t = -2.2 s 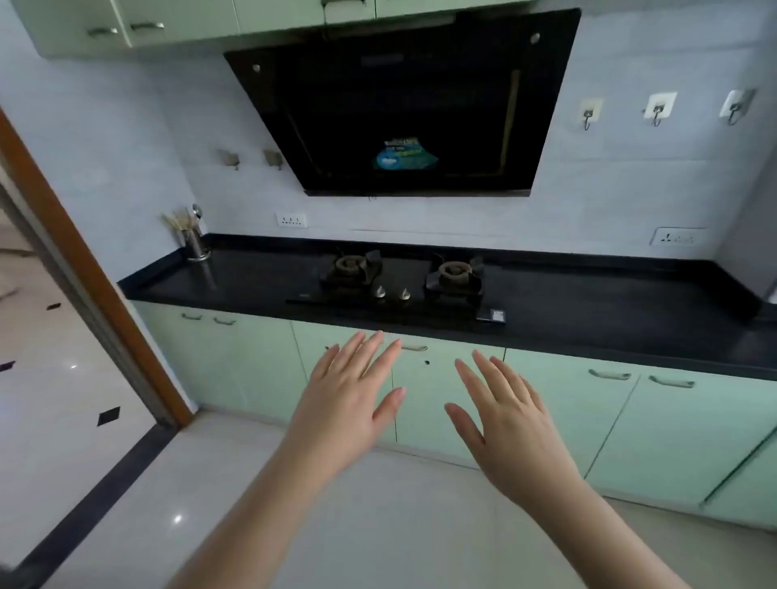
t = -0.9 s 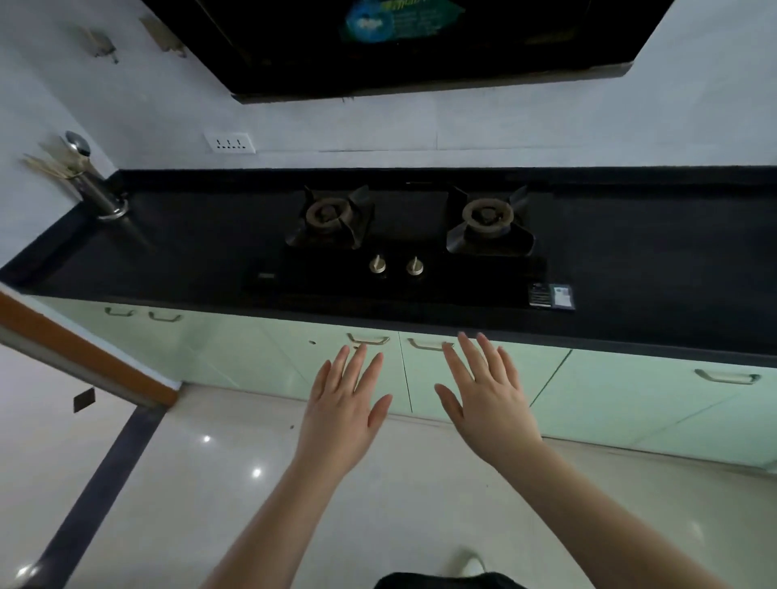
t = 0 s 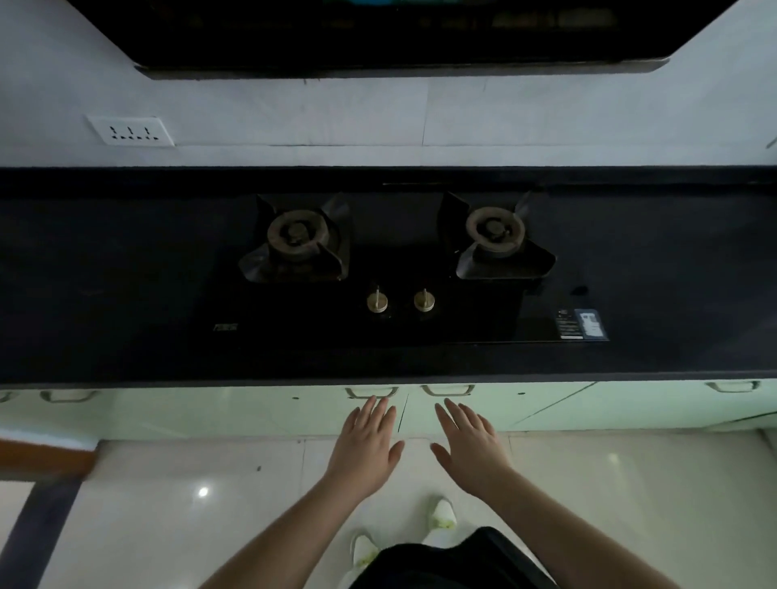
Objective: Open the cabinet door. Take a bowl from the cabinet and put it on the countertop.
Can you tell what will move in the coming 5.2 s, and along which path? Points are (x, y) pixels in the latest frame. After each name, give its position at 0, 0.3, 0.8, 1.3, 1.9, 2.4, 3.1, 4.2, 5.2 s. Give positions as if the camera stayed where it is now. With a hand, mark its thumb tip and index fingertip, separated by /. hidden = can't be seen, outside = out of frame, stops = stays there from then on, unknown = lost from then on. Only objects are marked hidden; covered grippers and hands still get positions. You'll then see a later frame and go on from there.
light green cabinet door: (325, 410) (325, 410) (327, 411) (324, 422) (273, 476) (273, 471) (274, 473) (229, 485) (206, 441)
light green cabinet door: (488, 407) (488, 407) (489, 408) (485, 416) (525, 461) (538, 468) (591, 476) (557, 480) (557, 480)
left hand: (400, 437)/(390, 400) (402, 427)/(392, 395) (392, 422)/(385, 389) (388, 473)/(379, 444) outside/(269, 574) outside/(310, 586) outside outside (287, 506)/(283, 459)
right hand: (431, 439)/(440, 399) (431, 436)/(436, 399) (442, 415)/(434, 387) (457, 461)/(448, 435) (501, 558)/(539, 526) outside/(542, 560) outside/(611, 587) outside/(331, 581) (345, 503)/(362, 451)

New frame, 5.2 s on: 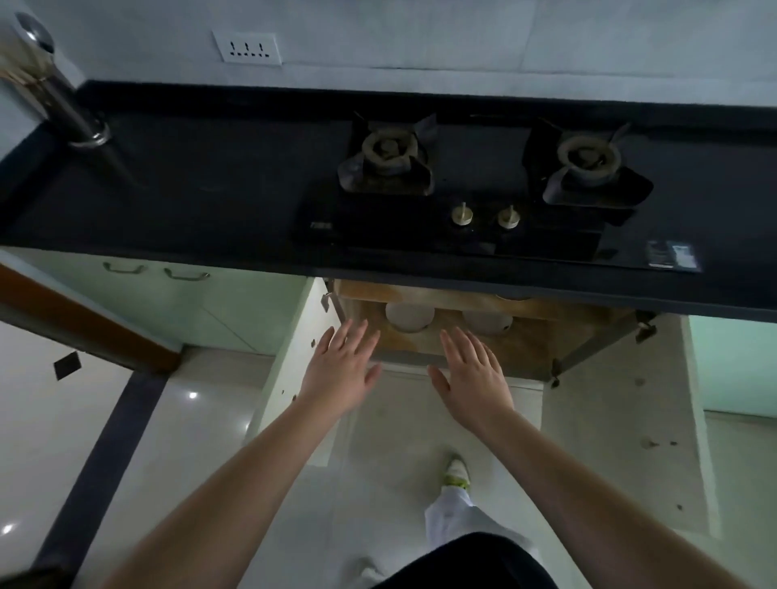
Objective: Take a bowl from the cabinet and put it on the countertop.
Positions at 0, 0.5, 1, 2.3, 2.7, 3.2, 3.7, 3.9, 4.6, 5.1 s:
white shallow bowl with 'Life' print: (414, 277) (414, 277) (414, 277) (414, 277) (413, 274) (409, 293) (403, 315) (401, 314) (400, 329) (358, 398)
left hand: (378, 359)/(373, 327) (396, 316)/(385, 294) (403, 308)/(396, 293) (405, 309)/(399, 289) (403, 304)/(400, 289) (363, 278)/(361, 273) (373, 309)/(369, 292) (371, 312)/(365, 293) (368, 349)/(367, 320) (313, 416)/(321, 370)
right hand: (431, 362)/(446, 326) (421, 325)/(425, 300) (421, 314)/(424, 299) (429, 283)/(429, 281) (429, 276)/(432, 269) (432, 295)/(435, 286) (435, 311)/(430, 304) (434, 310)/(428, 303) (447, 348)/(435, 328) (438, 420)/(418, 387)

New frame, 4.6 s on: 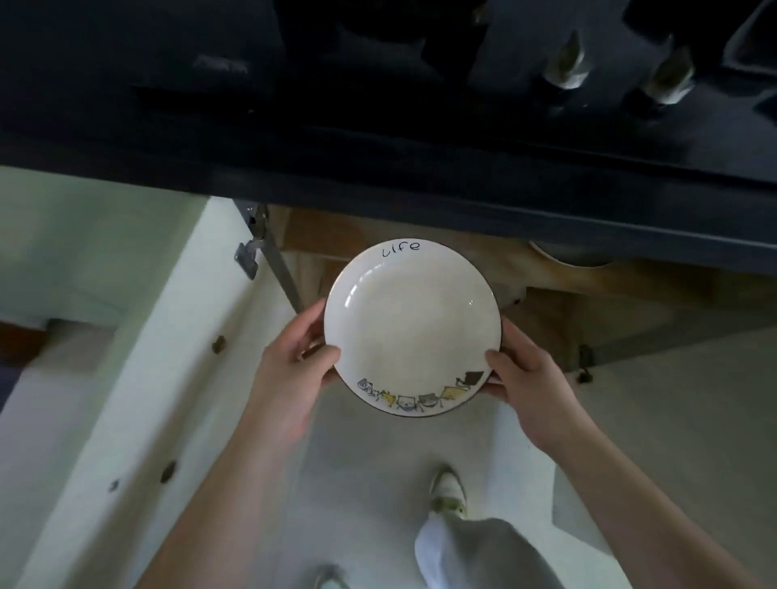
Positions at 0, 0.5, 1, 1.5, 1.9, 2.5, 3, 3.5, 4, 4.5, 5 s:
white shallow bowl with 'Life' print: (413, 327) outside hidden hidden hidden hidden hidden hidden outside outside outside
left hand: (337, 358)/(336, 301) outside unknown
right hand: (491, 358)/(469, 319) outside unknown

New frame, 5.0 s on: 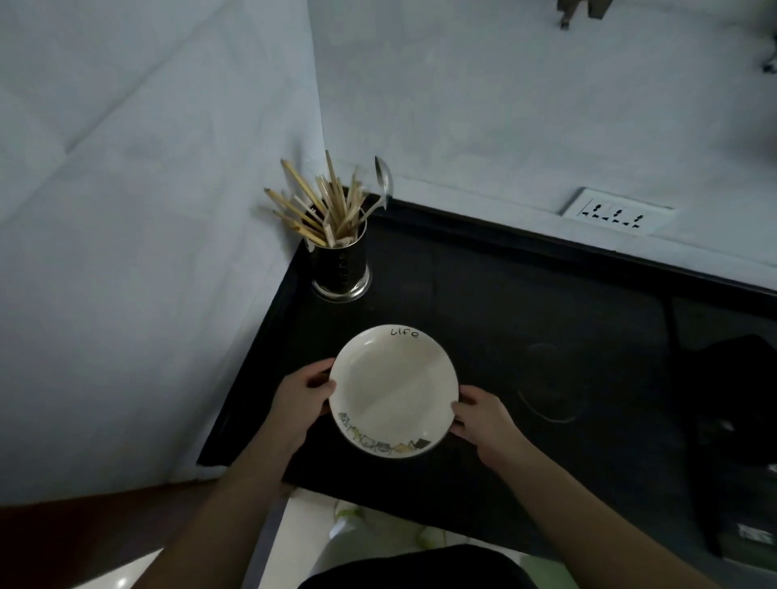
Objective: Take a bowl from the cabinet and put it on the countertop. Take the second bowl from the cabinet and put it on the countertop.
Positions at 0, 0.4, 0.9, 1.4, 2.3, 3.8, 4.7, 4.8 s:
white shallow bowl with 'Life' print: (393, 390) (381, 371) (377, 359) (377, 363) (377, 363) hidden hidden hidden
left hand: (335, 383)/(340, 359) (323, 365)/(328, 341) (322, 351)/(317, 323) (357, 368)/(357, 350) outside unknown
right hand: (448, 407)/(447, 389) (433, 386)/(433, 371) (428, 374)/(427, 364) (434, 398)/(449, 377) outside unknown

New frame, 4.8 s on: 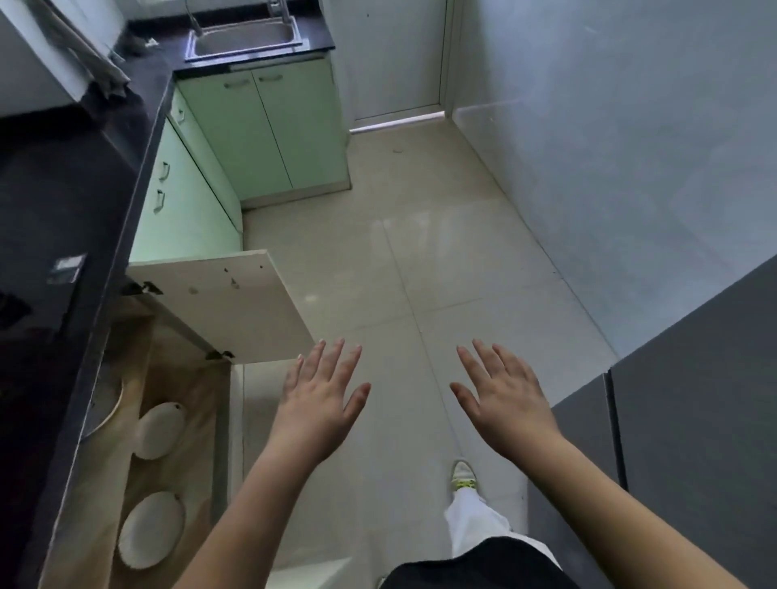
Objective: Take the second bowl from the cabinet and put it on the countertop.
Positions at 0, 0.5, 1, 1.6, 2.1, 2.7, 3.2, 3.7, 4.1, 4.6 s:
left hand: (362, 378)/(353, 336) (297, 297)/(273, 273) (126, 361)/(84, 355) (76, 357)/(51, 366) (84, 351)/(52, 365) (142, 382)/(121, 396) (151, 409)/(125, 422) (147, 430)/(125, 442) (144, 429)/(126, 442) (122, 415)/(110, 427)
right hand: (455, 379)/(463, 339) (373, 277)/(364, 252) (198, 288)/(180, 265) (114, 318)/(87, 308) (96, 314)/(67, 313) (139, 357)/(119, 354) (158, 390)/(142, 385) (153, 412)/(132, 410) (155, 413)/(132, 410) (127, 383)/(116, 380)

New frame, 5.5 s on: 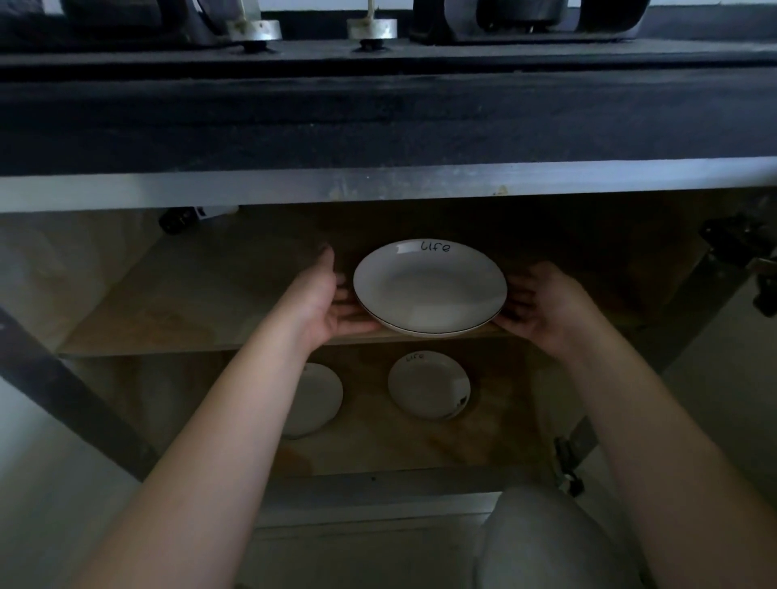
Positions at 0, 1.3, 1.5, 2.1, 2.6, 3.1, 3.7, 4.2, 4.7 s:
white shallow bowl with 'Life' print: (430, 287) (334, 359) (299, 385) hidden hidden hidden hidden hidden hidden
left hand: (333, 246)/(358, 277) (220, 370)/(224, 324) (138, 402)/(142, 327) unknown
right hand: (525, 270)/(507, 274) (439, 334)/(424, 311) (439, 364)/(409, 330) unknown

